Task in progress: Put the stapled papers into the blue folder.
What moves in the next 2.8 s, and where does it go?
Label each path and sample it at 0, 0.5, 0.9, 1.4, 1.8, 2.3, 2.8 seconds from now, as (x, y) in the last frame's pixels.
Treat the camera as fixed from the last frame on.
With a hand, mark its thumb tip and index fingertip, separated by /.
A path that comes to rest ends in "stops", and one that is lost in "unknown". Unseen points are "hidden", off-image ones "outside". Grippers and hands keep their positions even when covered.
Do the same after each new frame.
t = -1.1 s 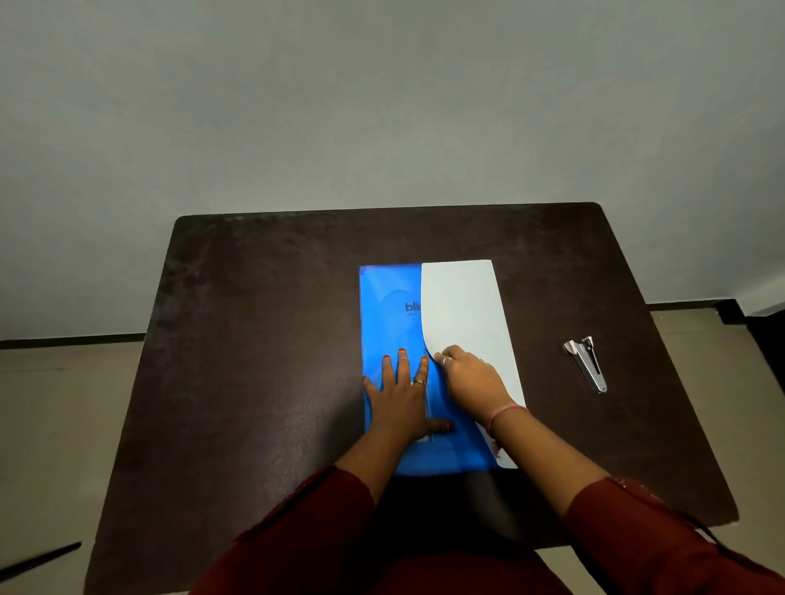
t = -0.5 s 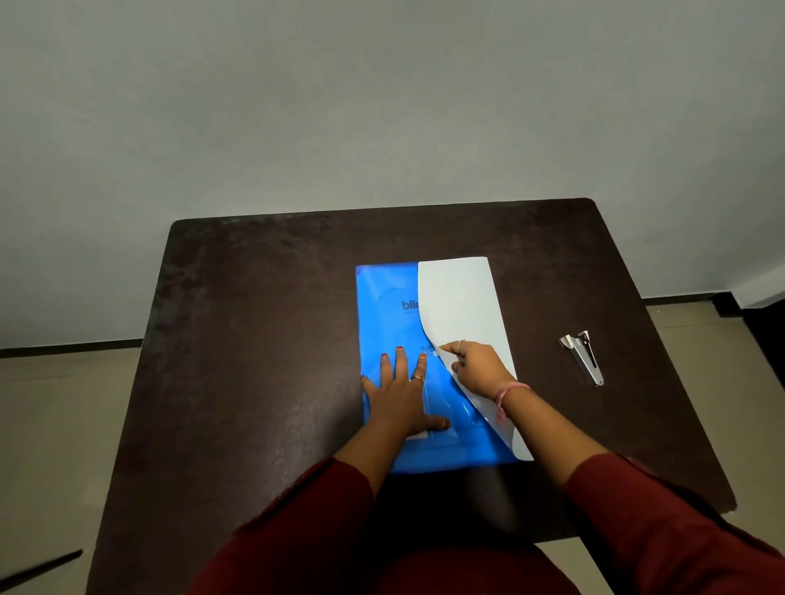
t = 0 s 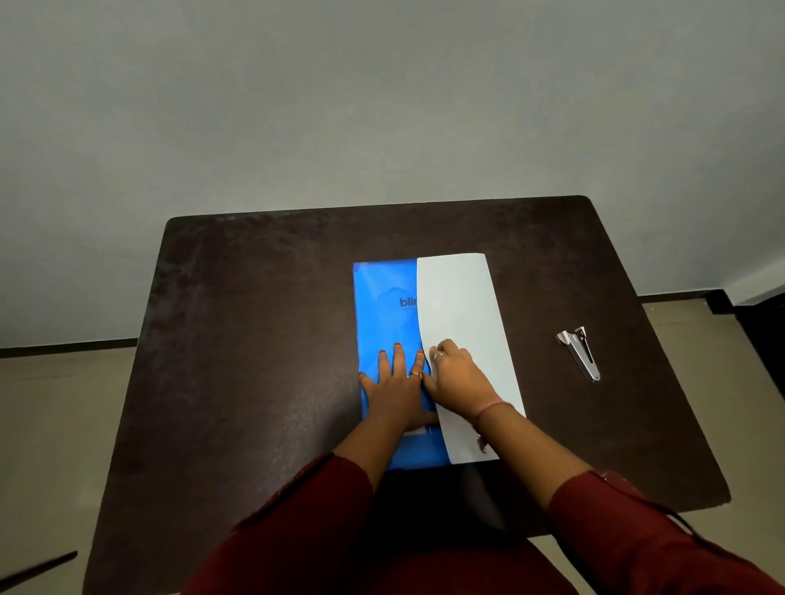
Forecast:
blue folder with white flap: (434, 357) (433, 357) (433, 360) (436, 360) (444, 360) (429, 359) (416, 356)
silver stapler: (581, 352) (581, 352) (581, 352) (581, 352) (585, 352) (576, 352) (513, 346)
left hand: (441, 411)/(420, 348) (431, 418)/(421, 346) (433, 417)/(425, 352) (427, 410)/(426, 362) (484, 411)/(446, 363) (464, 415)/(412, 366) (448, 412)/(398, 362)
right hand: (423, 364)/(429, 351) (444, 359)/(431, 345) (441, 395)/(432, 349) (466, 421)/(449, 401) (573, 370)/(596, 348) (579, 369)/(591, 352) (517, 362)/(526, 345)

